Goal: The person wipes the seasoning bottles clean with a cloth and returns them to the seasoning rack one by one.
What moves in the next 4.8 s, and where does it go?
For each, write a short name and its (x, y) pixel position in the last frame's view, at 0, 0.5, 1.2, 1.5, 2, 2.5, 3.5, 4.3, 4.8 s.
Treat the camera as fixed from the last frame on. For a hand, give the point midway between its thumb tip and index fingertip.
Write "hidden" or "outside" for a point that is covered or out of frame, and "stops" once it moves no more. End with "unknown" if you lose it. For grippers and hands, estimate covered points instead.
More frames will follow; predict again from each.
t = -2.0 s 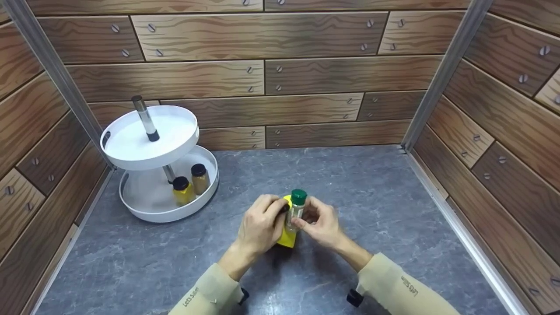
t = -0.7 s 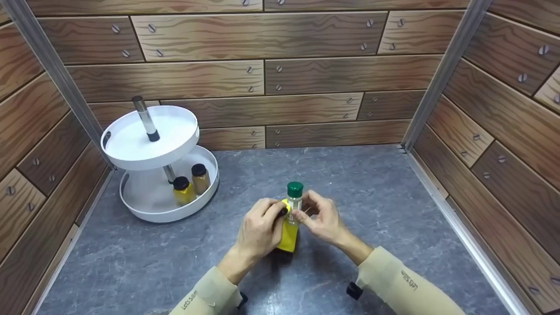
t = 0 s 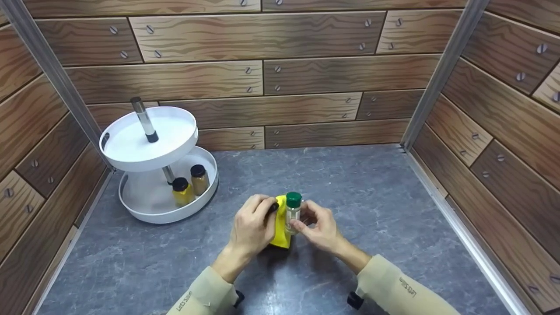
green-capped seasoning bottle: (293, 213) (306, 210) (315, 221) (316, 221) (315, 222) (315, 221) (314, 223) (302, 211) (298, 208)
right hand: (301, 220) (313, 217) (321, 227) (322, 228) (324, 221) (321, 224) (320, 228) (307, 218) (303, 214)

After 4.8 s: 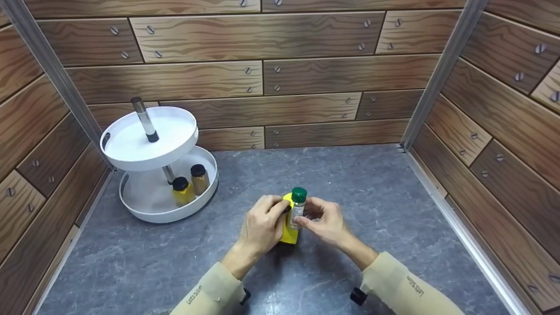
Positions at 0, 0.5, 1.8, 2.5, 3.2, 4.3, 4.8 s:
green-capped seasoning bottle: (297, 207) (300, 197) (300, 195) (294, 208) (297, 198) (317, 206) (317, 221)
yellow and black cloth: (288, 227) (288, 227) (290, 225) (285, 230) (285, 229) (276, 228) (275, 227)
left hand: (295, 209) (298, 219) (297, 211) (292, 207) (294, 221) (280, 212) (278, 210)
right hand: (302, 213) (306, 205) (305, 204) (300, 215) (303, 207) (321, 213) (322, 227)

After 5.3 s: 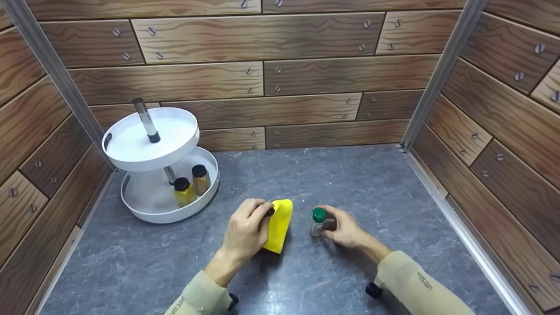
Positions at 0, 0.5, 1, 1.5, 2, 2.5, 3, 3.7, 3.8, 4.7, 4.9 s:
green-capped seasoning bottle: (318, 222) (316, 223) (315, 225) (311, 224) (309, 217) (302, 215) (308, 207) (306, 208) (305, 210) (309, 200) (310, 198)
yellow and black cloth: (277, 227) (277, 228) (277, 228) (277, 227) (283, 226) (289, 229) (294, 230) (295, 236) (295, 233) stops
left hand: (281, 210) (280, 210) (281, 211) (281, 209) (288, 207) (297, 208) (305, 220) (304, 213) (303, 210) (307, 219) (308, 222)
right hand: (325, 223) (320, 228) (319, 231) (317, 229) (315, 224) (307, 221) (312, 216) (311, 217) (309, 219) (313, 210) (314, 208)

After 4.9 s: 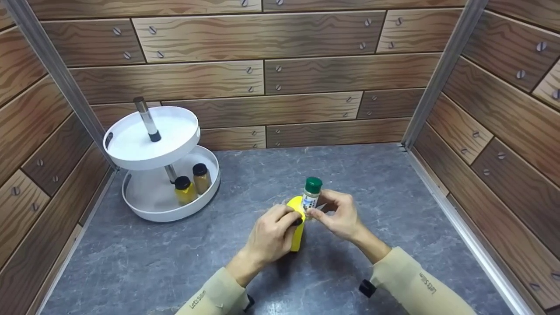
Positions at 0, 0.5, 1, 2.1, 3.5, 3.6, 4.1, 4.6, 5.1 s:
green-capped seasoning bottle: (311, 197) (306, 206) (302, 218) (307, 214) (289, 200) (285, 195) (259, 169) (228, 153) (212, 132)
yellow and black cloth: (297, 229) (296, 235) (290, 233) (263, 231) (252, 236) stops
left hand: (308, 220) (305, 213) (300, 209) (262, 209) (218, 206) (214, 202) (191, 179) (173, 162) (170, 162)
right hand: (314, 207) (310, 216) (307, 226) (313, 222) (294, 207) (291, 203) (267, 179) (238, 164) (222, 143)

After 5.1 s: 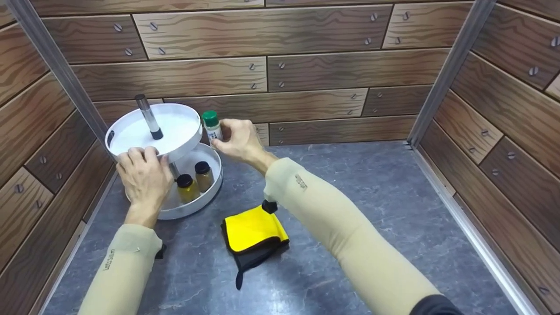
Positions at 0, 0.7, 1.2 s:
green-capped seasoning bottle: (213, 129) (189, 117) (182, 117)
right hand: (224, 141) (200, 129) (195, 130)

